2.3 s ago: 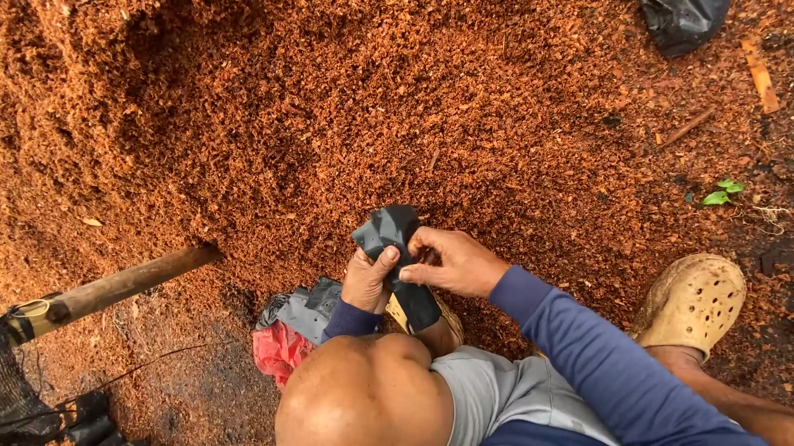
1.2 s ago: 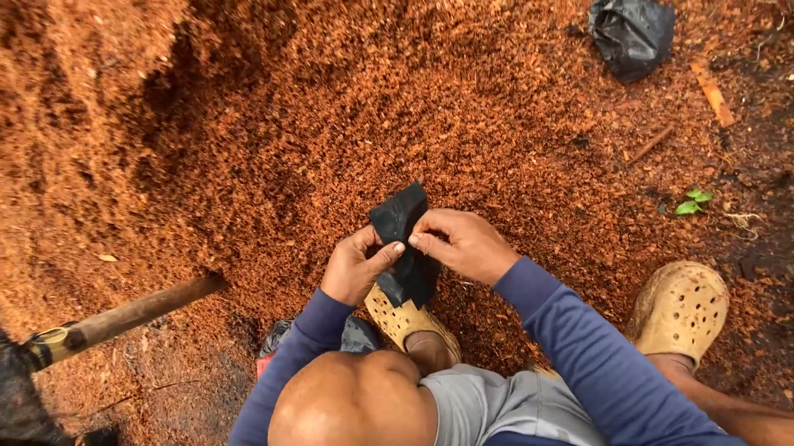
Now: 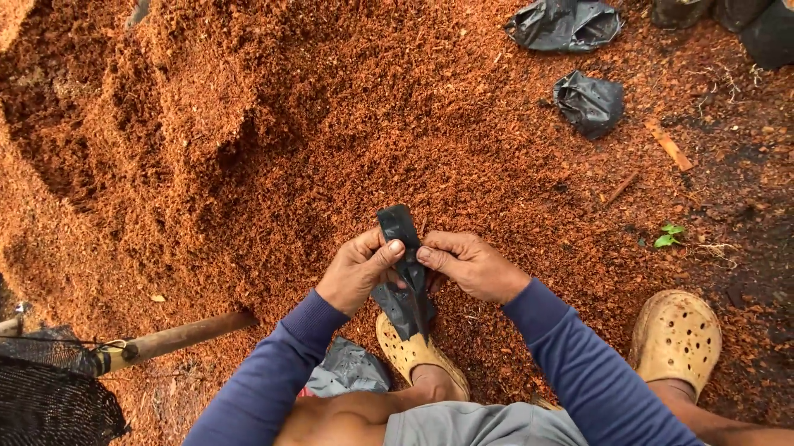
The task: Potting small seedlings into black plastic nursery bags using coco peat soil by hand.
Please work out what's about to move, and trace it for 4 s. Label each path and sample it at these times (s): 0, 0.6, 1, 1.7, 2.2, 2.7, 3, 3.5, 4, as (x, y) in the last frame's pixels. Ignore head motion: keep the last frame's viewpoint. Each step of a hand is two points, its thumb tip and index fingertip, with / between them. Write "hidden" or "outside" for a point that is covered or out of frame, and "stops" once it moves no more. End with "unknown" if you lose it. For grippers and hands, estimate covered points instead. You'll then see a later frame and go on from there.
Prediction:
black plastic nursery bag: (402, 285) (400, 288) (397, 271) (399, 291) (399, 282) (399, 293) (398, 297) (402, 275) (418, 291)
bunch of flat black nursery bags: (404, 245) (430, 233) (458, 212) (419, 248) (438, 233) (419, 248) (424, 259) (484, 219) (426, 245)
left hand: (400, 241)/(396, 255) (401, 237)/(405, 247) (392, 239)/(389, 247) (404, 246)/(394, 256) (387, 237)/(390, 240) (406, 248)/(399, 256) (404, 245)/(397, 256) (394, 242)/(397, 248) (406, 248)/(399, 258)
right hand: (425, 250)/(419, 269) (448, 216)/(440, 244) (466, 210)/(464, 233) (412, 259)/(402, 240) (446, 212)/(438, 222) (423, 252)/(406, 240) (417, 253)/(406, 241) (488, 198)/(484, 206) (416, 271)/(414, 238)

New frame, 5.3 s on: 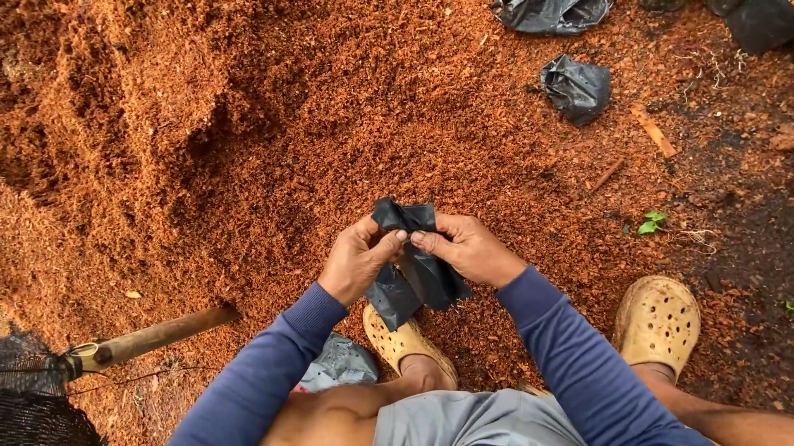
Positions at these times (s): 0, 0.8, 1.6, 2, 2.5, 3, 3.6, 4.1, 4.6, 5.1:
black plastic nursery bag: (392, 287) (388, 297) (388, 298) (391, 296) (389, 294) (388, 297) (386, 298) (386, 281) (369, 300) hidden
bunch of flat black nursery bags: (428, 258) (432, 244) (431, 249) (406, 242) (414, 242) (414, 238) (415, 239) (446, 189) (413, 234) (390, 257)
left hand: (402, 234)/(401, 229) (413, 246)/(405, 245) (405, 242)/(393, 251) (404, 235)/(390, 230) (391, 228)/(393, 228) (387, 231)/(375, 204) (398, 222)/(400, 242) (359, 215)/(368, 235) (396, 230)/(396, 246) (354, 247)/(359, 254)
right hand: (424, 237)/(407, 226) (442, 226)/(430, 216) (437, 230)/(425, 217) (411, 245)/(407, 249) (437, 228)/(425, 232) (428, 215)/(436, 228) (397, 248)/(412, 252) (538, 150)/(526, 166) (405, 238)/(401, 235) (399, 256)/(387, 238)

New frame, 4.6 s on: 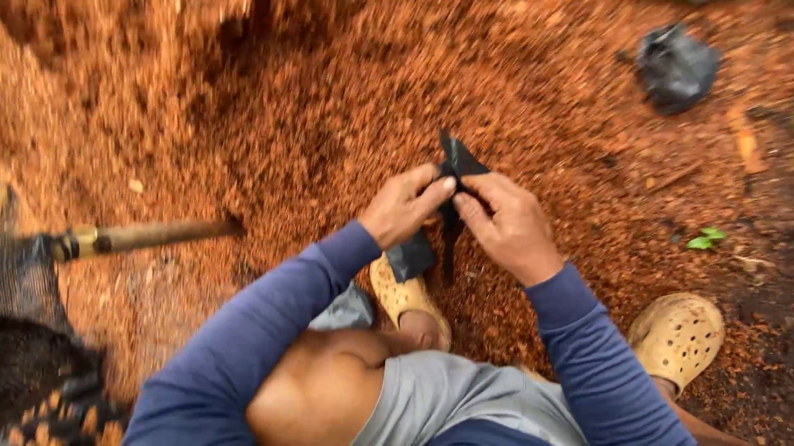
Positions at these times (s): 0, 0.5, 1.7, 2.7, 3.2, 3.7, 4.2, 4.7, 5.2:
black plastic nursery bag: (408, 251) hidden (415, 210) (473, 244) (479, 239) (475, 247) (447, 213) (460, 219) (455, 202)
bunch of flat black nursery bags: (455, 186) (424, 206) (362, 313) stops
small bunch of black nursery bags: hidden hidden hidden hidden (538, 191) (462, 222) (503, 203) (381, 329) (381, 329)
left hand: (454, 182)/(446, 199) (395, 190)/(398, 199) (397, 199)/(393, 199) (461, 202)/(458, 202) (454, 205)/(452, 209) (464, 205)/(451, 222) (424, 187)/(423, 206) (437, 213)/(438, 214) (416, 176)/(419, 182)
right hand: (465, 193)/(458, 189) (451, 211)/(438, 188) (483, 238)/(477, 243) (488, 205)/(486, 228) (565, 166)/(552, 181) (479, 219)/(479, 233) (520, 182)/(512, 195) (383, 313)/(384, 281) (504, 224)/(487, 221)

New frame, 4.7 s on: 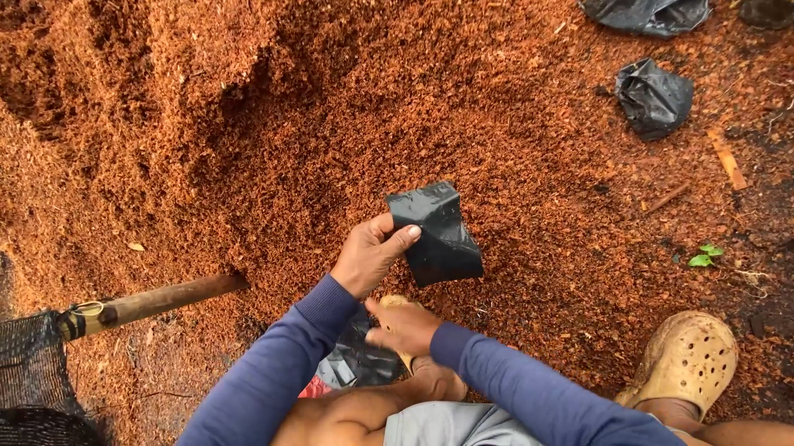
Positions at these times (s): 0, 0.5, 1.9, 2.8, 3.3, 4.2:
black plastic nursery bag: (435, 234) (430, 218) (474, 264) (484, 255) (484, 242) (459, 224)
left hand: (414, 229)/(415, 230) (393, 196)/(396, 201) (463, 245)/(456, 249) (465, 239)/(457, 258) (454, 237)/(453, 247) (412, 217)/(422, 216)
right hand: (368, 331)/(368, 300) (476, 237)/(461, 235) (476, 241)/(477, 253) (481, 253)/(477, 254) (497, 242)/(495, 248) (480, 240)/(479, 238)

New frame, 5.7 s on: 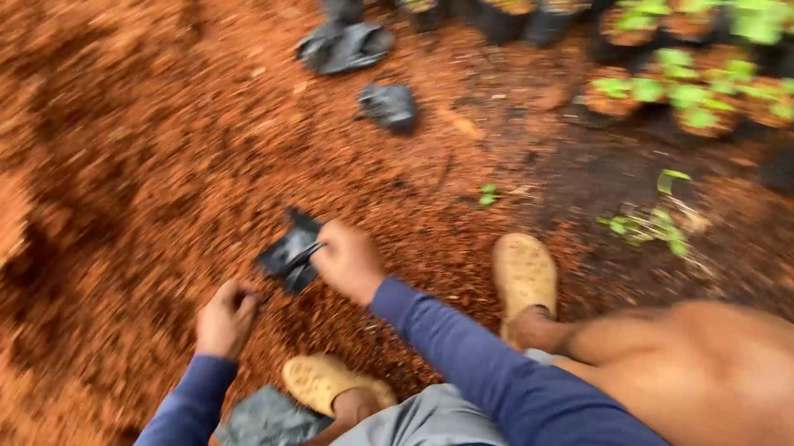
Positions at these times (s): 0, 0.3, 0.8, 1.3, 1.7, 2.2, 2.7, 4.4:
black plastic nursery bag: (293, 253) (285, 249) (291, 271) (274, 288) (264, 293) (276, 290) (311, 291) (329, 318)
left hand: (259, 300)/(259, 294) (279, 289)/(268, 271) (279, 279)/(284, 271) (259, 292)/(256, 277) (241, 303)/(221, 272) (241, 308)/(240, 284) (279, 311)/(282, 285) unknown
right hand: (319, 250)/(319, 247) (314, 255)/(313, 253) (304, 285)/(306, 282) (281, 309)/(290, 307) (294, 306)/(298, 306) (308, 280)/(307, 263) (298, 315)/(304, 316) (336, 335)/(334, 335)

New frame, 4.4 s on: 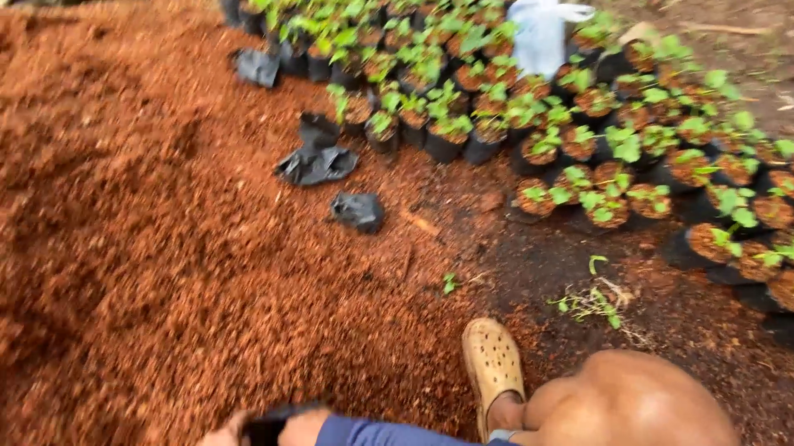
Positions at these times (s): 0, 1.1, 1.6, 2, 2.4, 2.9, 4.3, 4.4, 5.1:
black plastic nursery bag: (275, 424) (156, 433) (172, 430) (186, 426) (196, 440) outside outside outside outside
flat orange wooden strip: (421, 223) (421, 223) (421, 223) (421, 223) (421, 223) (404, 205) (419, 319) (364, 343) (418, 333)
right hand: (283, 444)/(281, 443) (332, 388)/(338, 382) (398, 442)/(400, 444) (376, 320)/(392, 297) (327, 261)/(331, 258) (421, 214)/(424, 211) (428, 335)/(436, 339) (380, 366)/(382, 370) (427, 350)/(434, 351)

